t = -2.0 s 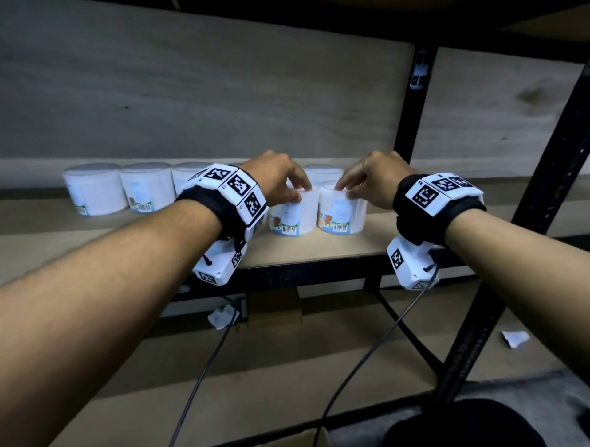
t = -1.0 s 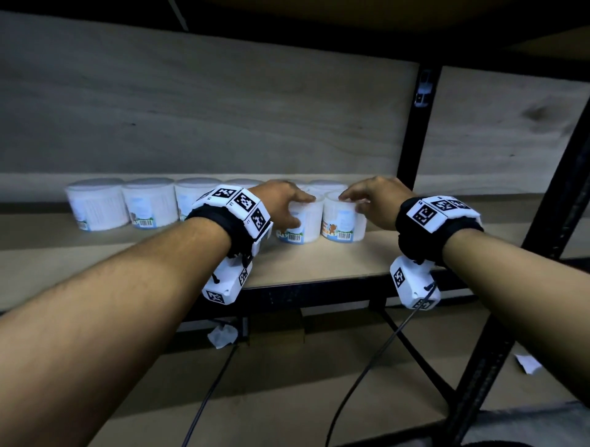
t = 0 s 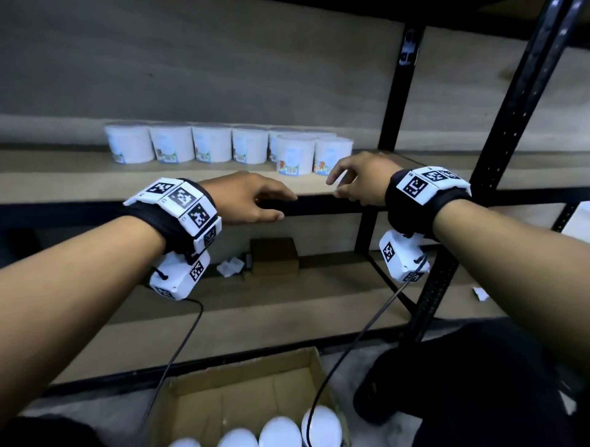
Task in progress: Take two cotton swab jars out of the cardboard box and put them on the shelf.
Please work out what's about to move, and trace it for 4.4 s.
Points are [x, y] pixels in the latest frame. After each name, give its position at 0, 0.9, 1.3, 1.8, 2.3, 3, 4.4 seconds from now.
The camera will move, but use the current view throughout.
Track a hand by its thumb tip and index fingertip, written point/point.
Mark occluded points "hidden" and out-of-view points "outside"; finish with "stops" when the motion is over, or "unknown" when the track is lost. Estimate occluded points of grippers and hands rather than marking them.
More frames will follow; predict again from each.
white cotton swab jar: [280, 433] [280, 433] [283, 438] [285, 435] [279, 417] [278, 411] [222, 269]
white cotton swab jar: [322, 428] [322, 428] [310, 429] [308, 427] [304, 411] [304, 407] [281, 258]
left hand: [284, 214]/[297, 198] [278, 403]/[277, 385] outside/[286, 411] outside/[287, 418] [288, 443]/[279, 394] [277, 439]/[280, 387] [228, 277]/[255, 231]
right hand: [334, 193]/[330, 186] [305, 405]/[306, 382] [304, 440]/[299, 412] [302, 429]/[301, 409] [303, 428]/[301, 386] [305, 433]/[306, 383] [273, 263]/[277, 225]

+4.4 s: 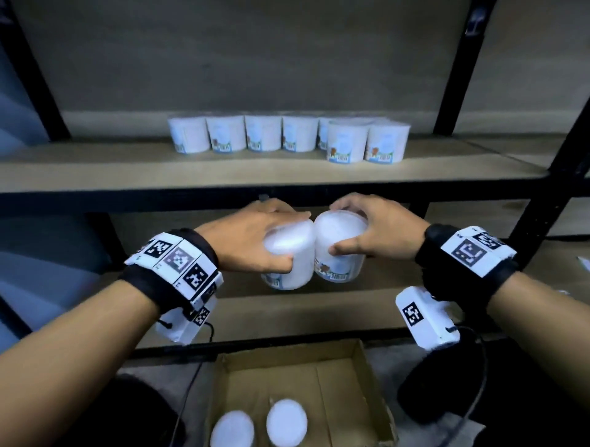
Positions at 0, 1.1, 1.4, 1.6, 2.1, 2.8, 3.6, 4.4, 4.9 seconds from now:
white cotton swab jar: [289, 254] [256, 158] [255, 160] [254, 159] [255, 158] [259, 151] [263, 147] [268, 142] [265, 140]
white cotton swab jar: [339, 246] [307, 160] [306, 159] [305, 158] [305, 159] [303, 152] [303, 147] [305, 143] [306, 142]
left hand: [288, 262]/[311, 219] [259, 152]/[277, 125] [256, 153]/[273, 130] [258, 150]/[268, 133] [257, 142]/[268, 133] [258, 137]/[269, 128] [262, 132]/[272, 123] [264, 151]/[274, 119] [258, 181]/[263, 178]
right hand: [330, 251]/[332, 213] [285, 134]/[306, 123] [284, 142]/[305, 122] [300, 152]/[300, 125] [310, 148]/[298, 134] [307, 143]/[297, 129] [310, 139]/[299, 124] [323, 137]/[311, 115] [314, 179]/[330, 178]

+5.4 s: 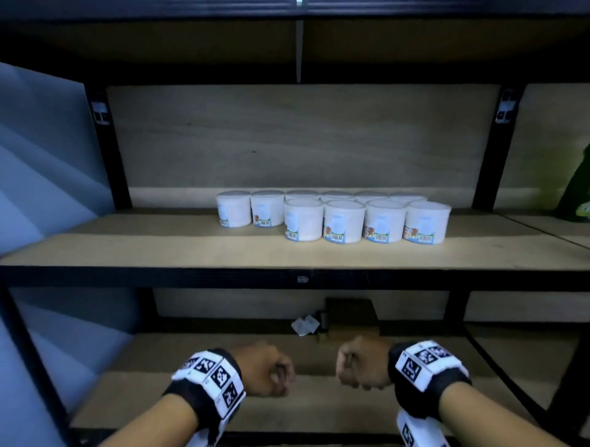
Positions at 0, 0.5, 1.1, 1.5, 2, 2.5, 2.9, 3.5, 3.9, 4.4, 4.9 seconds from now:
white cotton swab jar: hidden outside outside outside outside outside outside [238, 365] [218, 286] [209, 240] [209, 237]
white cotton swab jar: hidden outside outside outside outside outside outside [285, 371] [271, 293] [257, 245] [253, 240]
left hand: [286, 389]/[292, 383] outside outside outside outside outside outside/[271, 442] [238, 376]/[259, 322] [221, 286]/[248, 245] [215, 237]/[234, 205] [219, 233]/[231, 208]
right hand: [337, 379]/[341, 384] outside outside outside outside outside outside/[298, 441] [275, 379]/[287, 332] [263, 284]/[276, 252] [243, 232]/[262, 210] [233, 224]/[258, 210]

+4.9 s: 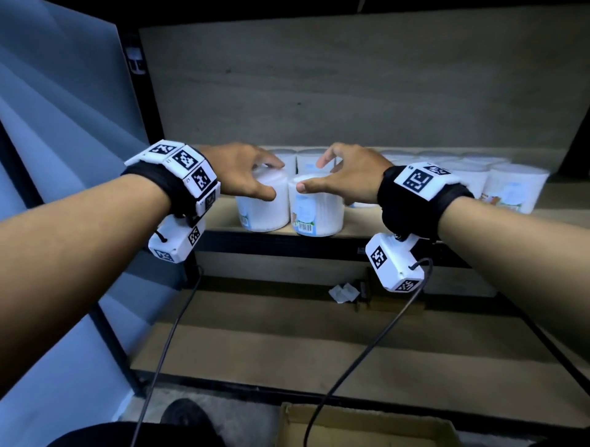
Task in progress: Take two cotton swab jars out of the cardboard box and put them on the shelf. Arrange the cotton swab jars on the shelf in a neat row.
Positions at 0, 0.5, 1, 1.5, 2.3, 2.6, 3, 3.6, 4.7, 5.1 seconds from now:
white cotton swab jar: [467, 177] [467, 177] [467, 177] [467, 177] [467, 177] [467, 177] [467, 177] [467, 177] [460, 190] [468, 194]
white cotton swab jar: [264, 200] [262, 203] [263, 200] [271, 191] [274, 185] [275, 184] [279, 182] [273, 170] stops
white cotton swab jar: [316, 206] [314, 206] [314, 202] [316, 190] [315, 184] [314, 183] [323, 164] stops
left hand: [274, 196]/[283, 167] [271, 188]/[274, 181] [268, 184]/[274, 176] [275, 177]/[280, 168] [276, 170]/[281, 161] [274, 171]/[282, 161] [283, 181]/[288, 154] [428, 166]/[429, 144] [479, 176]/[486, 159] [488, 180]/[494, 167]
right hand: [292, 186]/[316, 170] [309, 190]/[303, 184] [308, 186]/[305, 177] [312, 178]/[306, 170] [314, 174]/[307, 170] [317, 168]/[303, 165] [328, 156]/[325, 147] [486, 150]/[483, 144] [499, 171]/[506, 168] [507, 174]/[515, 172]

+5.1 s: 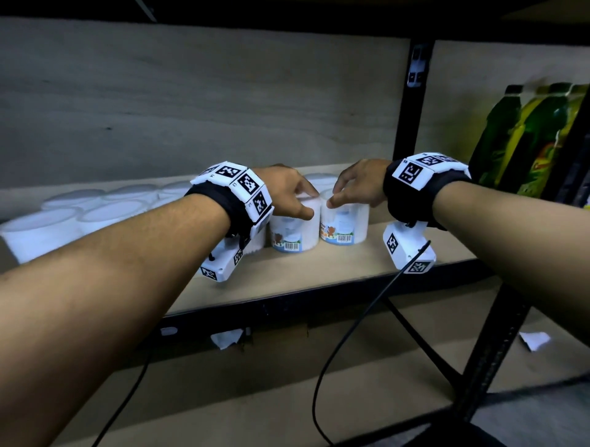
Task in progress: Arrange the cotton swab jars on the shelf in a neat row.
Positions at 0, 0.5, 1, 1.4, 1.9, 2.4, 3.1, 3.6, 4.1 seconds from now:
white cotton swab jar: [296, 227] [303, 242] [307, 246] [305, 248] [301, 250] stops
white cotton swab jar: [345, 220] [362, 235] [368, 240] [367, 240] [362, 242] stops
left hand: [310, 211]/[318, 193] [329, 228]/[330, 206] [319, 224]/[326, 203] [319, 228]/[319, 209] [336, 227]/[296, 218] [338, 224]/[290, 213] [317, 233]/[311, 218] [325, 229]/[309, 218] [308, 219]/[298, 200]
right hand: [326, 202]/[338, 196] [338, 226]/[351, 212] [339, 222]/[363, 208] [359, 224]/[356, 213] [384, 226]/[354, 219] [378, 231]/[349, 224] [350, 226]/[345, 210] [355, 227]/[346, 211] [342, 216]/[345, 207]

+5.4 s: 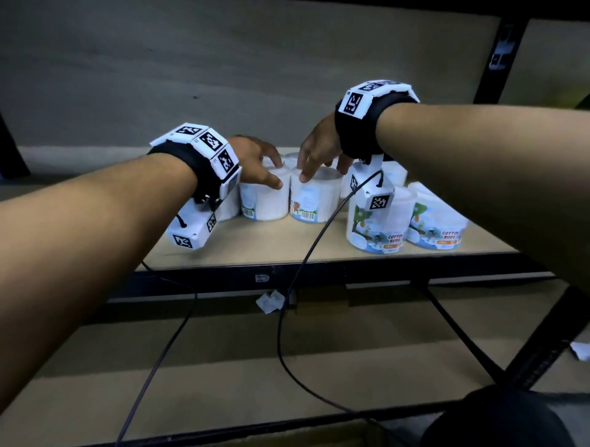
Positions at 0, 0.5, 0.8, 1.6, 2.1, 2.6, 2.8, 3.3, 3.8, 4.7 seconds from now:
white cotton swab jar: [265, 194] [263, 197] [262, 204] [252, 221] [253, 221] [250, 222] [248, 222] [247, 223] [246, 222] [253, 223]
white cotton swab jar: [314, 195] [316, 197] [319, 205] [318, 224] [317, 222] [315, 223] [311, 224] [312, 224] [312, 225] [321, 230]
left hand: [281, 180]/[279, 161] [281, 184]/[279, 167] [283, 190]/[280, 174] [266, 199]/[273, 180] [256, 207]/[278, 190] [253, 210]/[275, 193] [269, 203]/[264, 188] [286, 187]/[242, 178] [251, 206]/[260, 190] [273, 196]/[260, 187]
right hand: [299, 184]/[301, 169] [300, 186]/[301, 172] [303, 191]/[303, 178] [308, 203]/[296, 188] [292, 214]/[308, 190] [330, 206]/[298, 191] [343, 203]/[296, 192] [342, 205]/[294, 194] [299, 202]/[296, 186] [305, 201]/[309, 187]

